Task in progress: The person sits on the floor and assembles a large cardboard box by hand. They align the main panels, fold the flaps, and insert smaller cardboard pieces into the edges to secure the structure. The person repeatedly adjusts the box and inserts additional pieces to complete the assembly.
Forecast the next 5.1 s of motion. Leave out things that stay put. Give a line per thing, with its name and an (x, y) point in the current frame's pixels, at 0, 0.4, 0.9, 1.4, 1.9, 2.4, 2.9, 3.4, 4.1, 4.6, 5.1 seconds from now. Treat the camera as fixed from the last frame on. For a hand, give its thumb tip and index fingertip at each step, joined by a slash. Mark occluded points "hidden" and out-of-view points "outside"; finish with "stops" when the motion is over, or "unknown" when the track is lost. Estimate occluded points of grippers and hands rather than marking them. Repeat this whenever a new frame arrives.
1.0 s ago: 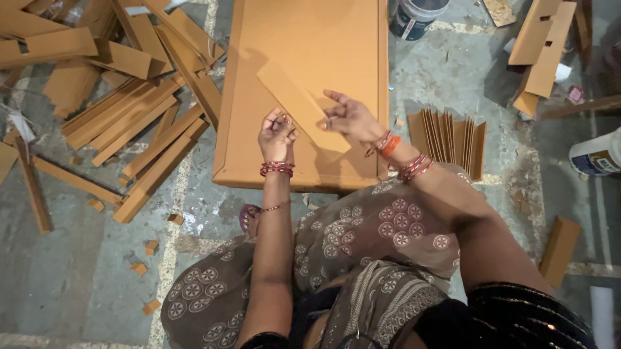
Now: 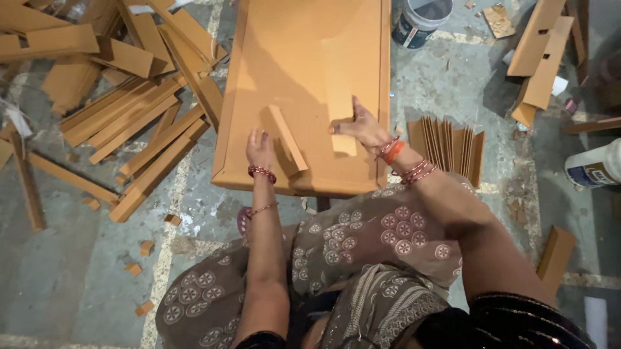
folded brown cardboard strip: (340, 95) (308, 110) (309, 111) (297, 117) (290, 134) (162, 150) (158, 205) stops
folded brown cardboard strip: (287, 139) (287, 139) (287, 139) (287, 139) (287, 139) (287, 139) (265, 114) (256, 139) (285, 138) (315, 105) (326, 95)
left hand: (270, 130)/(261, 122) (313, 131)/(306, 124) (308, 127)/(299, 126) (288, 121)/(277, 118) (271, 123)/(258, 122) (200, 158)/(198, 161) (250, 140)/(249, 142) (231, 137)/(228, 139) (270, 133)/(271, 131) (287, 128)/(277, 113) (288, 126)/(280, 113)
right hand: (332, 130)/(342, 96) (324, 145)/(319, 123) (317, 144)/(330, 128) (312, 150)/(323, 132) (303, 162)/(314, 147) (300, 158)/(310, 141) (298, 149)/(304, 149) (306, 125)/(303, 122) (346, 105)/(343, 100) (358, 110)/(357, 88) (358, 105)/(362, 87)

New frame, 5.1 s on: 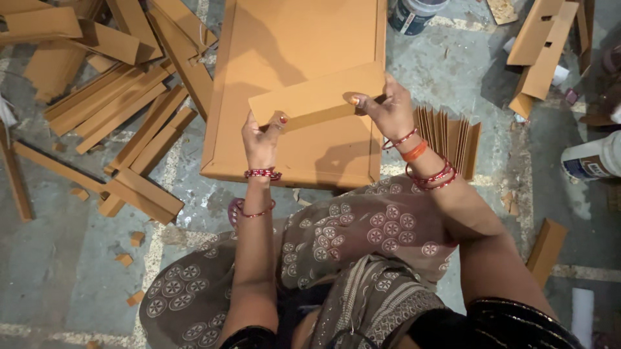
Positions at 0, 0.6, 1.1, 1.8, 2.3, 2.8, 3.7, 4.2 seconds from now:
folded brown cardboard strip: (316, 98) (311, 112) (306, 126) (294, 115) (285, 118) (170, 175) (162, 201) (162, 201)
folded brown cardboard strip: hidden hidden hidden hidden hidden hidden (434, 138) (302, 111)
left hand: (283, 117)/(274, 104) (287, 131)/(269, 113) (307, 138)/(284, 110) (305, 123)/(283, 108) (299, 125)/(276, 115) (179, 182)/(178, 186) (285, 129)/(295, 128) (300, 126)/(304, 123)
right hand: (355, 96)/(359, 78) (351, 127)/(356, 76) (337, 144)/(338, 118) (306, 141)/(314, 119) (301, 144)/(311, 125) (430, 122)/(437, 109) (439, 125)/(440, 128) (330, 160)/(325, 156)

